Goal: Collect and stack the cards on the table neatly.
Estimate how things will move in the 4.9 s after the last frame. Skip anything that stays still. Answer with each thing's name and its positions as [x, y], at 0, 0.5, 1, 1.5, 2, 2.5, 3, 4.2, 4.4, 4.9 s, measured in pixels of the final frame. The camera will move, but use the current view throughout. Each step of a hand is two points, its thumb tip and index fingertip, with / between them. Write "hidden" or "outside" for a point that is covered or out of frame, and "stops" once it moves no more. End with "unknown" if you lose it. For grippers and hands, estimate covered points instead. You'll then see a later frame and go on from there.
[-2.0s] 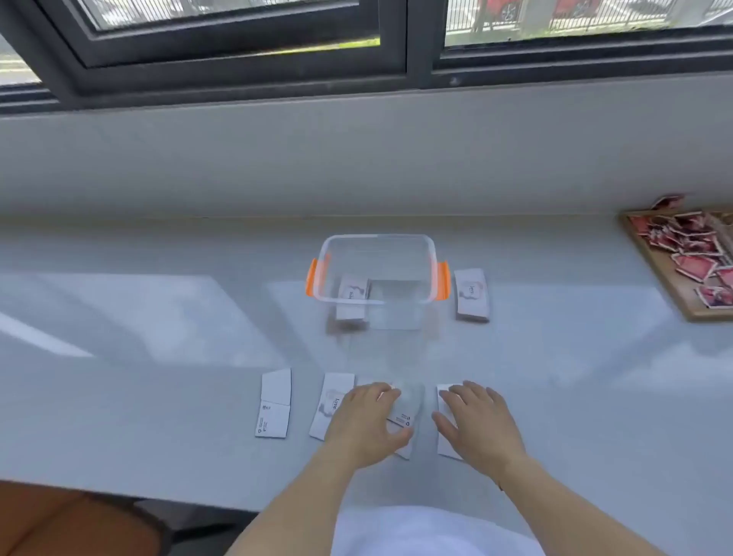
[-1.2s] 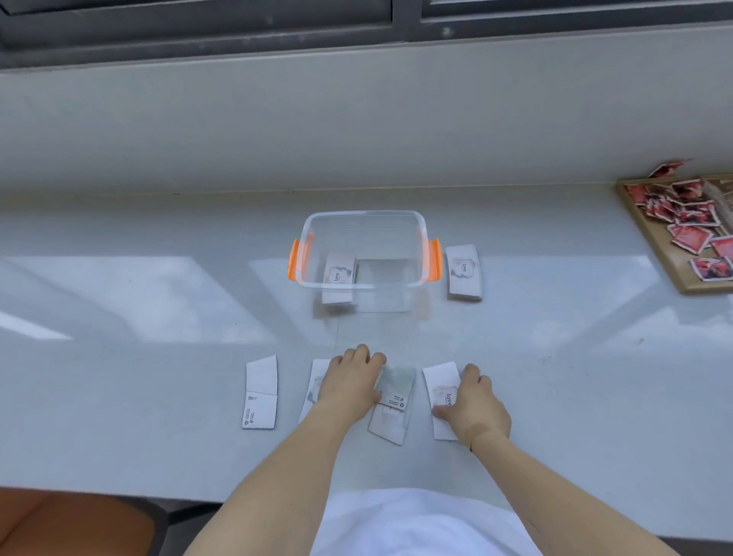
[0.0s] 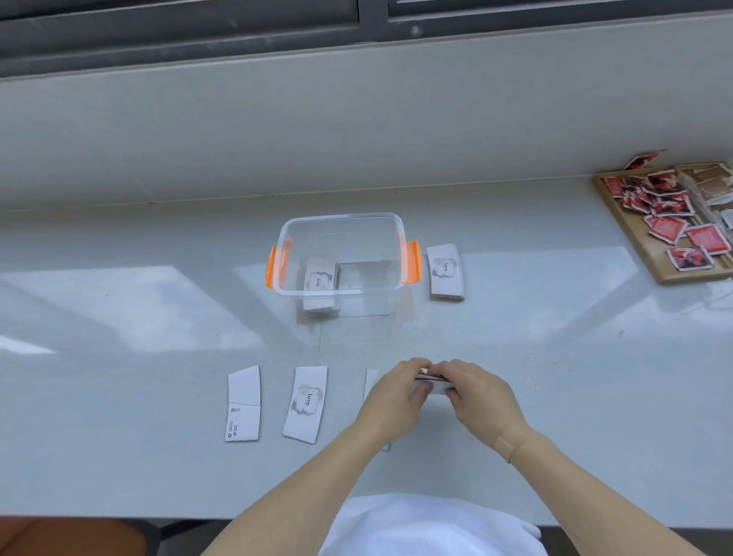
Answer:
white paper card with ornate logo: [306, 404] [306, 404] [306, 404] [306, 404] [306, 404] [306, 404] [306, 404] [303, 403] [310, 404] [407, 374]
pale paper card: [373, 395] [373, 395] [387, 404] [384, 406] [379, 403] [380, 365] hidden hidden hidden hidden
left hand: [424, 382]/[430, 366] [431, 408]/[429, 387] [399, 426]/[378, 384] [367, 406]/[404, 379] [379, 417]/[386, 377] [353, 361]/[371, 349] [425, 406]/[447, 381] [292, 401]/[321, 379] [306, 387]/[312, 371] [384, 369]/[397, 364]
right hand: [453, 387]/[429, 370] [459, 416]/[450, 404] [446, 388]/[446, 386] [454, 403]/[454, 400] [454, 401]/[452, 398] [444, 399]/[438, 364] [445, 398]/[440, 361] [436, 398]/[433, 365] [434, 402]/[432, 366] [430, 406]/[437, 356]

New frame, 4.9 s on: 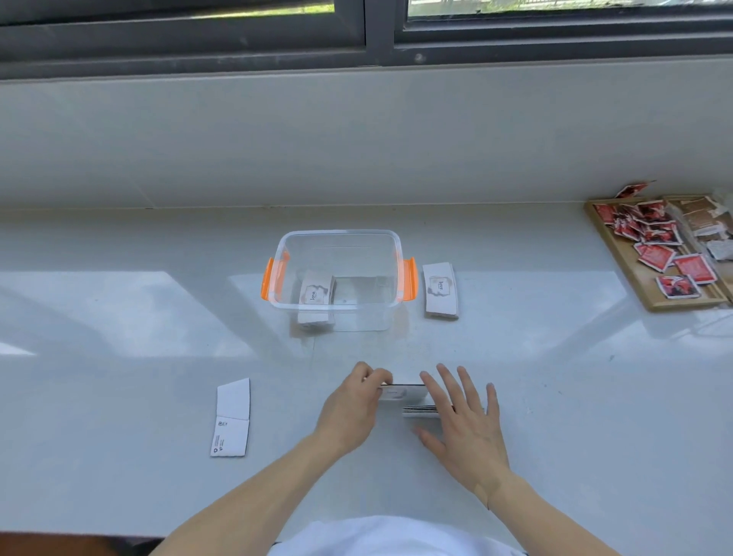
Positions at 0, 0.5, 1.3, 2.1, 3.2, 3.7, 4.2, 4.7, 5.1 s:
white paper card (base of the gathered stack): [425, 413] [425, 410] [419, 411] [421, 411] [427, 410] [425, 405] [421, 403] [431, 390] [454, 350]
white paper card with small print: [231, 418] [231, 418] [231, 418] [262, 403] hidden hidden hidden hidden hidden
left hand: [377, 387]/[390, 382] [420, 424]/[433, 401] [272, 414]/[322, 385] [241, 395]/[246, 386] [412, 418]/[426, 400] [414, 409]/[411, 395] [405, 406]/[406, 396] [404, 383]/[414, 370] [441, 354]/[437, 348]
right hand: [422, 426]/[430, 375] [431, 428]/[428, 391] [419, 420]/[427, 401] [419, 434]/[427, 397] [436, 433]/[429, 388] [438, 418]/[435, 400] [439, 421]/[431, 403] [440, 402]/[433, 383] [460, 352]/[462, 343]

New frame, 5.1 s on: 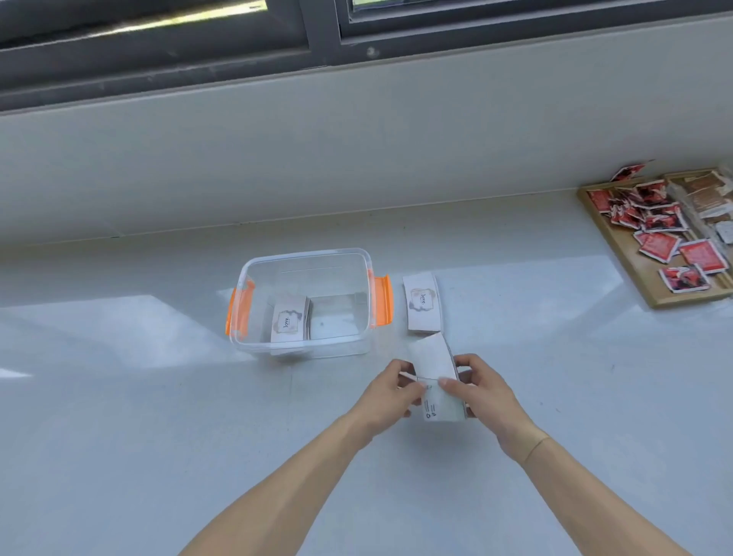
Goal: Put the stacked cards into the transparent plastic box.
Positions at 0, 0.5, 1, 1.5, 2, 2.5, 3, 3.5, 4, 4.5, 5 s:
white paper card (base of the gathered stack): [436, 377] [427, 294] [422, 294] [426, 302] [418, 417] [361, 453] [354, 437] [348, 437] [350, 436] [363, 437] [378, 430]
left hand: [422, 383]/[419, 374] [425, 309]/[419, 294] [421, 303]/[403, 291] [425, 315]/[421, 307] [397, 458]/[394, 438] [342, 464]/[346, 435] [338, 452]/[343, 424] [271, 433]/[265, 403] [321, 406]/[327, 387] [362, 454]/[360, 405] [362, 449]/[364, 407]
right hand: [442, 380]/[444, 369] [432, 301]/[437, 290] [425, 297]/[444, 283] [425, 317]/[429, 312] [434, 435]/[425, 401] [382, 458]/[357, 436] [365, 459]/[362, 434] [354, 457]/[362, 429] [359, 457]/[367, 433] [372, 452]/[366, 421] [416, 451]/[438, 389]

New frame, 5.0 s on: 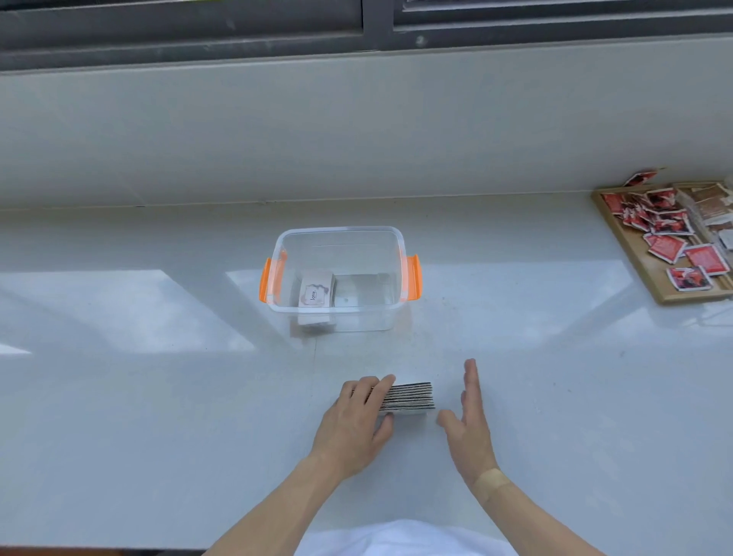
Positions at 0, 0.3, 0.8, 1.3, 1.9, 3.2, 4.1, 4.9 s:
white paper card (base of the gathered stack): [403, 398] [404, 399] [398, 400] [392, 401] [384, 407] [389, 404] [352, 357] [350, 270]
left hand: [388, 414]/[390, 376] [389, 414]/[388, 377] [387, 417]/[387, 380] [372, 418]/[378, 392] [367, 418]/[376, 391] [390, 445]/[385, 381] [336, 359]/[341, 344] [348, 264]/[342, 274]
right hand: [440, 417]/[462, 362] [422, 421]/[435, 368] [408, 427]/[413, 366] [399, 415]/[396, 392] [397, 435]/[391, 403] [377, 421]/[380, 392] [374, 328]/[371, 310] [372, 250]/[383, 220]

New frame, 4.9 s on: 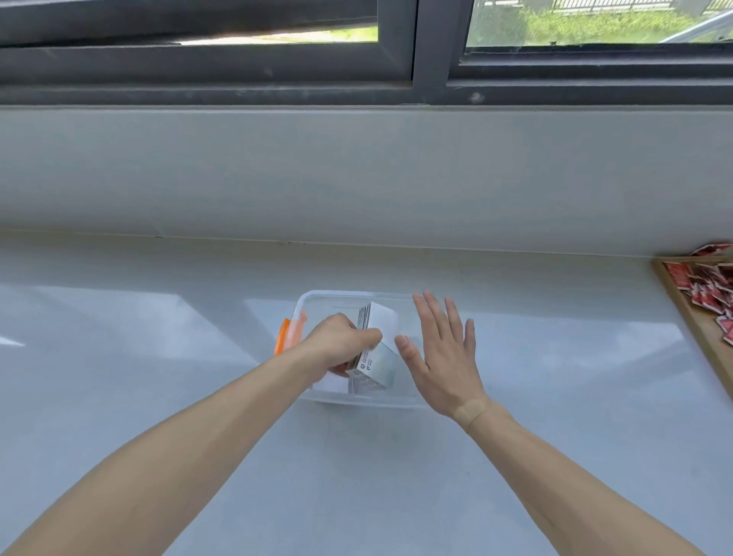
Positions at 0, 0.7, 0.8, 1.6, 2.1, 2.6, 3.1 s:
white paper card (base of the gathered stack): [377, 346] [390, 361] [389, 362] [396, 359] [401, 355] stops
left hand: [375, 341]/[367, 349] [393, 357]/[385, 370] [389, 357]/[382, 369] [396, 362]/[381, 367] [395, 367]/[390, 365] [384, 371]/[388, 382] [394, 364]/[381, 387]

